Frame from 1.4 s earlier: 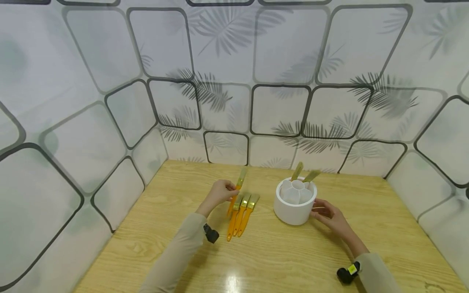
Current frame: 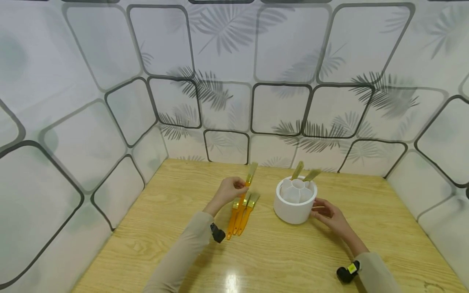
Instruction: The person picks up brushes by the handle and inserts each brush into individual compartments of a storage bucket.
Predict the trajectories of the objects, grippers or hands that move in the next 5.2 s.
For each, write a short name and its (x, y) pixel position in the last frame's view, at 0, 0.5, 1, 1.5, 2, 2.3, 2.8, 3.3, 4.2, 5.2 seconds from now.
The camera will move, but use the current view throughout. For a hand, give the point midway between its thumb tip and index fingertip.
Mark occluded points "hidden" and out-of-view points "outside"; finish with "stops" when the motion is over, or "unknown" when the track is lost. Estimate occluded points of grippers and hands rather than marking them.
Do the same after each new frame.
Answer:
orange-handled paintbrush: (247, 186) (249, 185) (251, 184) (255, 184) (259, 183) (261, 182) (263, 181) (266, 180) (268, 178) (270, 174)
left hand: (247, 188) (250, 187) (252, 186) (255, 186) (258, 186) (260, 185) (263, 185) (266, 184) (267, 182) (270, 178)

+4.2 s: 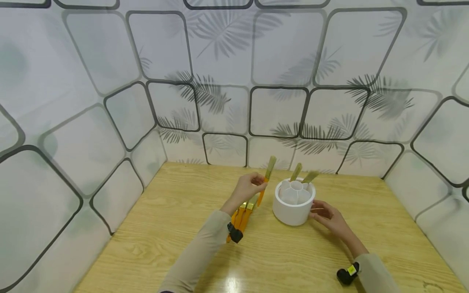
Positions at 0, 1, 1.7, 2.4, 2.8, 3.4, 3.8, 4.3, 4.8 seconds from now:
orange-handled paintbrush: (266, 180) (268, 176) (270, 174) (272, 172) (273, 171) (275, 170) (278, 170) stops
left hand: (266, 184) (268, 180) (270, 177) (272, 175) (273, 174) (275, 174) (278, 173) (279, 173) (281, 174)

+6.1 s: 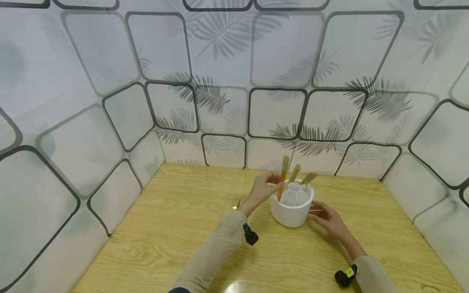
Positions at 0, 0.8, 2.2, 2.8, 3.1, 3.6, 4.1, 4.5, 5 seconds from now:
orange-handled paintbrush: (283, 177) (284, 179) (284, 186) stops
left hand: (282, 181) (283, 184) (275, 185) (272, 186) (271, 188) (268, 189) (265, 190) (262, 189) (257, 190)

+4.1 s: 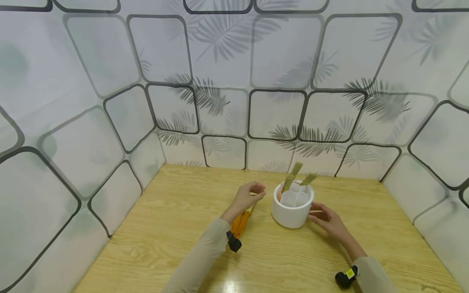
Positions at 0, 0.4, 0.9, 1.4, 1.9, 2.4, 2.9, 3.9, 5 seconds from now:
left hand: (265, 191) (262, 190) (257, 191) (255, 191) (252, 192) (249, 192) (247, 193) (242, 195) (237, 202)

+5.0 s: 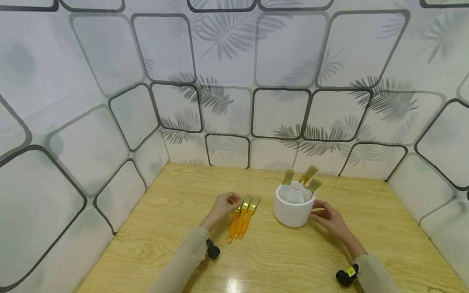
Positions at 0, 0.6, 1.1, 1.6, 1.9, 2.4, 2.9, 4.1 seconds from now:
left hand: (240, 201) (239, 206) (238, 210) (235, 211) (235, 212) (235, 215) (235, 218) (231, 215)

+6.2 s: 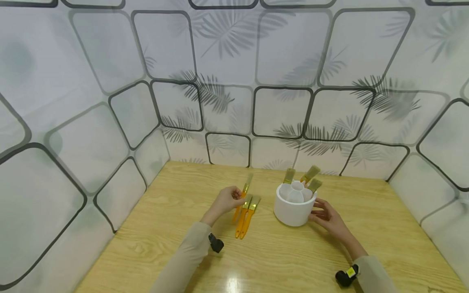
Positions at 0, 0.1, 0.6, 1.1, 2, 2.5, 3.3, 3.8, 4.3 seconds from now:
orange-handled paintbrush: (243, 196) (244, 195) (249, 192) (252, 190) (255, 186) (255, 184) (262, 178) (266, 178) (269, 176)
left hand: (243, 198) (244, 198) (250, 194) (252, 192) (255, 189) (256, 187) (262, 183) (266, 181) (268, 180)

